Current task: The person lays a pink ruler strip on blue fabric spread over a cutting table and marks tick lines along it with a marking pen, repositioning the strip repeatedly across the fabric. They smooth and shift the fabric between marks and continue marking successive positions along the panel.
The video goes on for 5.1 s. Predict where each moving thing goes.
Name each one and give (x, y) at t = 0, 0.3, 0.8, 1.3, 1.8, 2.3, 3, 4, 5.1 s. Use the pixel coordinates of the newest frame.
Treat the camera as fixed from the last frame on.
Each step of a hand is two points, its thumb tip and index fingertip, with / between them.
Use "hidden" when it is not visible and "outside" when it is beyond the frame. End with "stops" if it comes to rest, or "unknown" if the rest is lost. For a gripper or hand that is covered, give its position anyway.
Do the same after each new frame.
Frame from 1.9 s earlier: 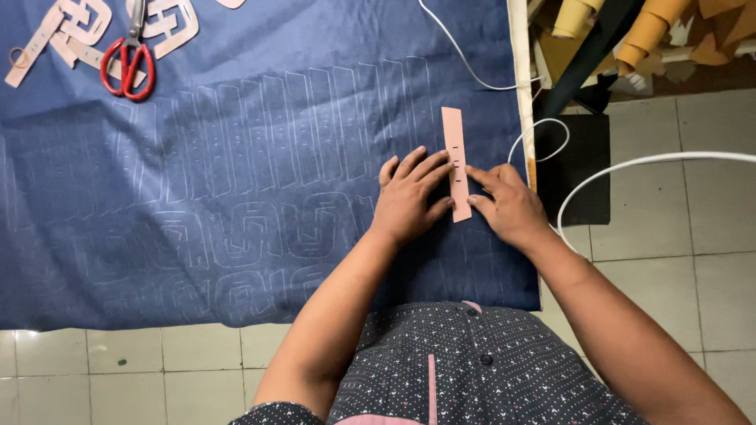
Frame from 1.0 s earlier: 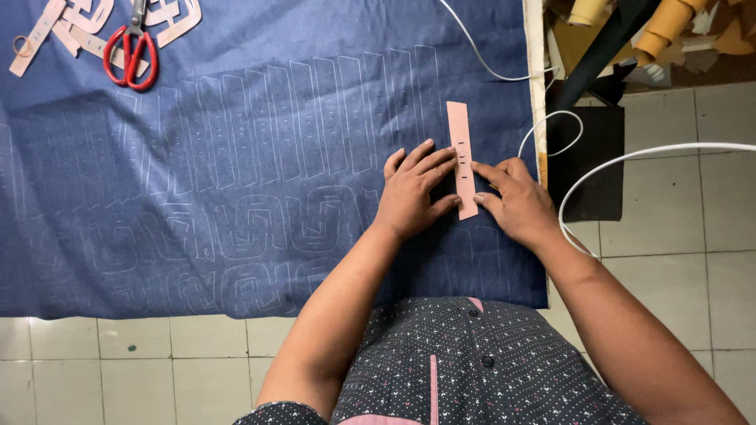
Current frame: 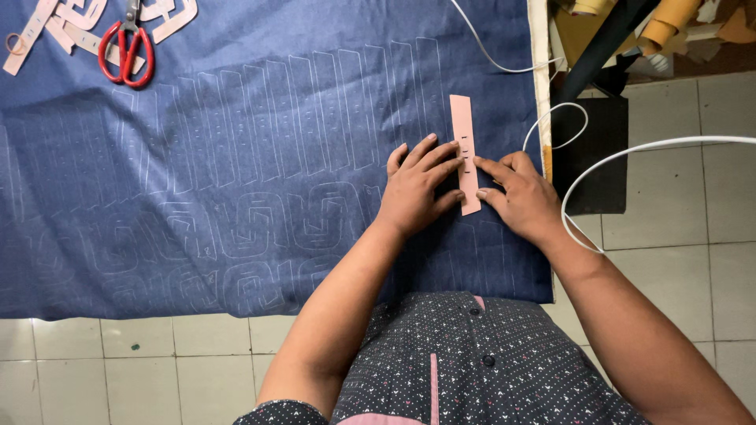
pink slotted ruler strip: (465, 155) (464, 145) (466, 122) (471, 141) (470, 147) (469, 147) (469, 154) stops
thin marking pen: hidden hidden (468, 149) (468, 86) (487, 120) (505, 218) (480, 168) (490, 163) (501, 136)
left hand: (458, 196)/(461, 159) (470, 189)/(463, 169) (480, 195)/(470, 167) (478, 205)/(478, 175) (465, 181)/(473, 167) (455, 178)/(462, 143) (457, 151)/(466, 148) (462, 183)/(455, 157) (460, 184)/(456, 152)
right hand: (481, 197)/(479, 161) (497, 150)/(493, 133) (461, 154)/(465, 152) (463, 86)/(463, 87) (478, 123)/(482, 120) (497, 221)/(498, 212) (471, 168)/(471, 160) (481, 161)/(483, 155) (497, 134)/(493, 133)

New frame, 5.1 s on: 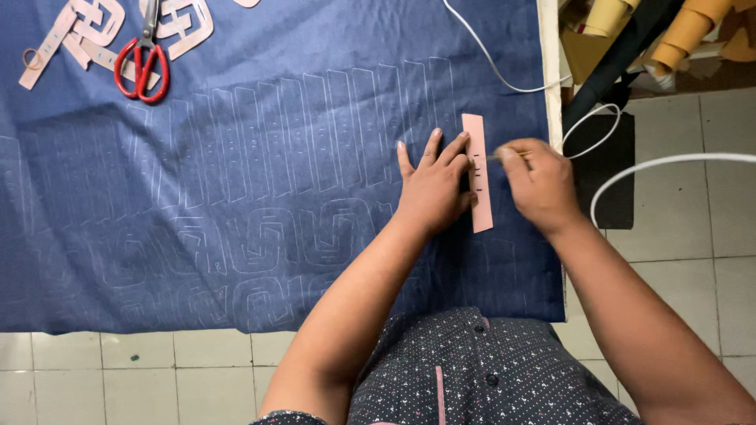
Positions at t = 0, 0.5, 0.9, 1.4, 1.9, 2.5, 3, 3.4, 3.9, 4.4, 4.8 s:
pink slotted ruler strip: (478, 172) (499, 169) (501, 169) (501, 168) (502, 169) (498, 134) (500, 140) (499, 141) (502, 143) (507, 169) (506, 177)
thin marking pen: (513, 155) hidden hidden hidden hidden (504, 155) (512, 104) (514, 102) (529, 108) (541, 233) (527, 237)
left hand: (471, 201)/(467, 169) (494, 206)/(492, 154) (494, 205)/(493, 153) (497, 212)/(495, 155) (498, 211)/(500, 158) (508, 206)/(492, 169) (510, 197)/(506, 184) (505, 193)/(506, 182) (498, 195)/(506, 173) (489, 197)/(504, 170) (488, 194)/(502, 173)
right hand: (509, 152)/(504, 151) (514, 223)/(517, 190) (514, 226)/(514, 192) (514, 225)/(513, 190) (515, 225)/(514, 192) (499, 157)/(500, 157) (500, 103)/(499, 101) (504, 101)/(504, 99) (524, 107)/(525, 106) (535, 234)/(535, 228) (515, 239)/(517, 230)

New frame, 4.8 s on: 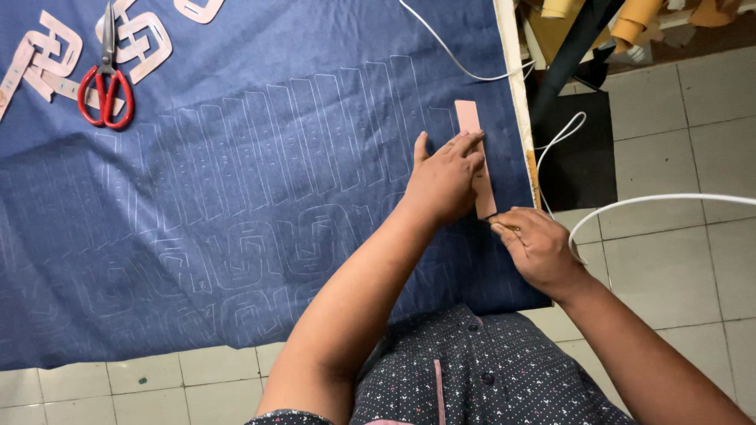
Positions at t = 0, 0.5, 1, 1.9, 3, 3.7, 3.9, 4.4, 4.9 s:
pink slotted ruler strip: (482, 168) (482, 162) (481, 164) (474, 163) (493, 152) (491, 152) (492, 152) (495, 151) (485, 114)
thin marking pen: (507, 226) (506, 176) (499, 183) (499, 142) hidden hidden hidden hidden (494, 143)
left hand: (466, 187)/(478, 164) (474, 186)/(476, 159) (474, 196)/(473, 181) (468, 191)/(465, 180) (472, 172)/(483, 142) (492, 195)/(482, 145) (492, 195)/(482, 145) (485, 188)/(484, 155) (509, 187)/(494, 162)
right hand: (496, 228)/(496, 220) (497, 175)/(493, 171) (497, 180)/(496, 176) (496, 140)/(494, 136) (509, 202)/(506, 168) (510, 209)/(505, 169) (511, 208)/(506, 169) (538, 151)/(532, 137) (488, 148)/(489, 145)

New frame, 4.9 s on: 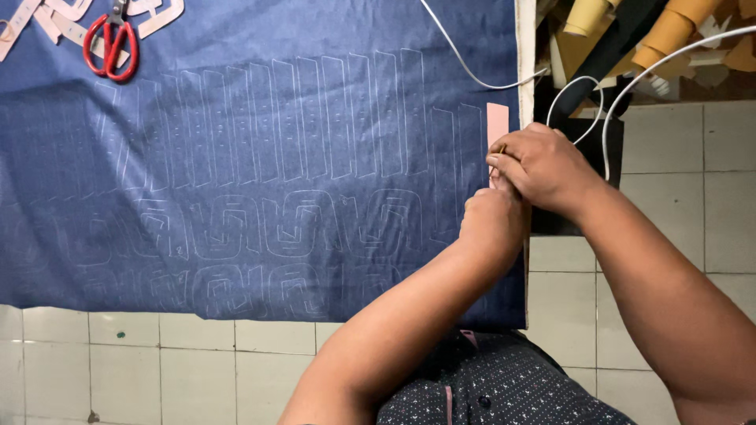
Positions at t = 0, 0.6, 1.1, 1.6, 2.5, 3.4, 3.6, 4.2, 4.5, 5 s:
pink slotted ruler strip: (497, 125) (500, 148) (499, 152) (499, 166) (497, 164) (496, 166) (496, 167) (495, 167) (495, 164) (518, 192)
thin marking pen: (499, 157) (512, 94) (526, 131) (530, 233) (508, 181) (522, 176) (524, 168) (511, 156) hidden hidden
left hand: (510, 204)/(499, 176) (498, 193)/(499, 165) (493, 180)/(498, 165) (483, 186)/(490, 147) (480, 166)/(493, 153) (484, 183)/(485, 160) (485, 184)/(485, 164) (484, 187)/(486, 161) (482, 190)/(487, 151) (384, 257)/(371, 225)
right hand: (492, 161)/(494, 158) (500, 97)/(505, 98) (522, 132)/(522, 131) (522, 236)/(525, 228) (498, 183)/(499, 181) (517, 175)/(519, 170) (520, 168)/(520, 164) (511, 151)/(511, 149) (515, 175)/(519, 150) (510, 231)/(529, 218)

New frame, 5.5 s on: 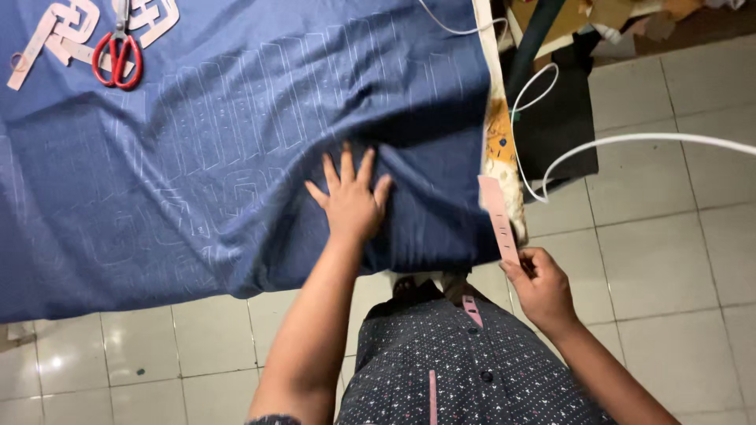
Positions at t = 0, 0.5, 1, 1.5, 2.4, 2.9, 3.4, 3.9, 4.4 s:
pink slotted ruler strip: (501, 229) (508, 269) (484, 272) (488, 279) (476, 212) (428, 164) (361, 181) (179, 232) (133, 249)
blue fabric sheet: (250, 136) (250, 139) (246, 136) (248, 134) (217, 122) (205, 134) (233, 140) stops
left hand: (389, 180)/(369, 151) (375, 131)/(352, 100) (384, 167)/(364, 134) (405, 213)/(389, 178) (422, 258)/(406, 206) (392, 244)/(378, 211) (355, 212)/(365, 205) (179, 247)/(190, 246) (125, 269)/(124, 252)
right hand: (506, 262)/(515, 257) (509, 302)/(516, 298) (507, 308)/(512, 298) (515, 315)/(515, 305) (484, 244)/(482, 238) (432, 192)/(430, 186) (373, 209)/(371, 203) (330, 152)/(334, 135) (294, 155)/(297, 138)

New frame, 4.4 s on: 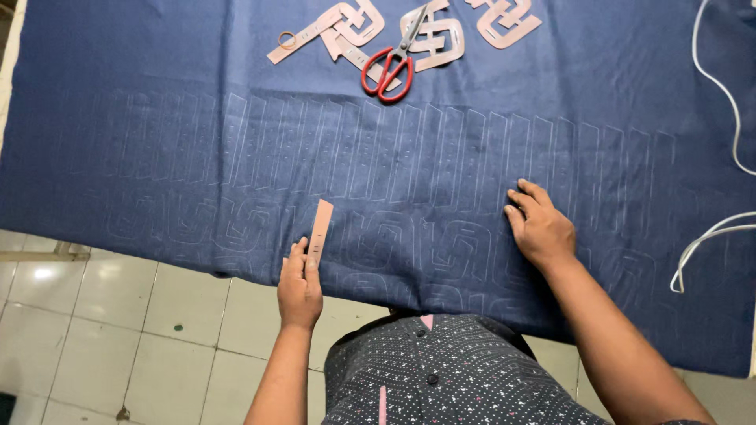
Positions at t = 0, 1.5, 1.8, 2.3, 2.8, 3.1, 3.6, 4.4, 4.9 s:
pink slotted ruler strip: (317, 242) (198, 221) (195, 218) (154, 199) (158, 194) (149, 195) (101, 196) (85, 194) (77, 189)
left hand: (309, 259)/(305, 241) (189, 234)/(194, 228) (186, 232)/(190, 229) (146, 213)/(151, 216) (153, 210)/(154, 210) (136, 209)/(140, 214) (90, 210)/(98, 214) (70, 202)/(84, 202) (66, 198)/(81, 200)
right hand: (507, 209)/(511, 193) (394, 186)/(403, 174) (349, 188)/(358, 170) (322, 184)/(335, 167) (290, 176)/(304, 157) (278, 169)/(291, 156) (242, 161)/(255, 146) (178, 163)/(185, 140) (142, 158)/(150, 134)

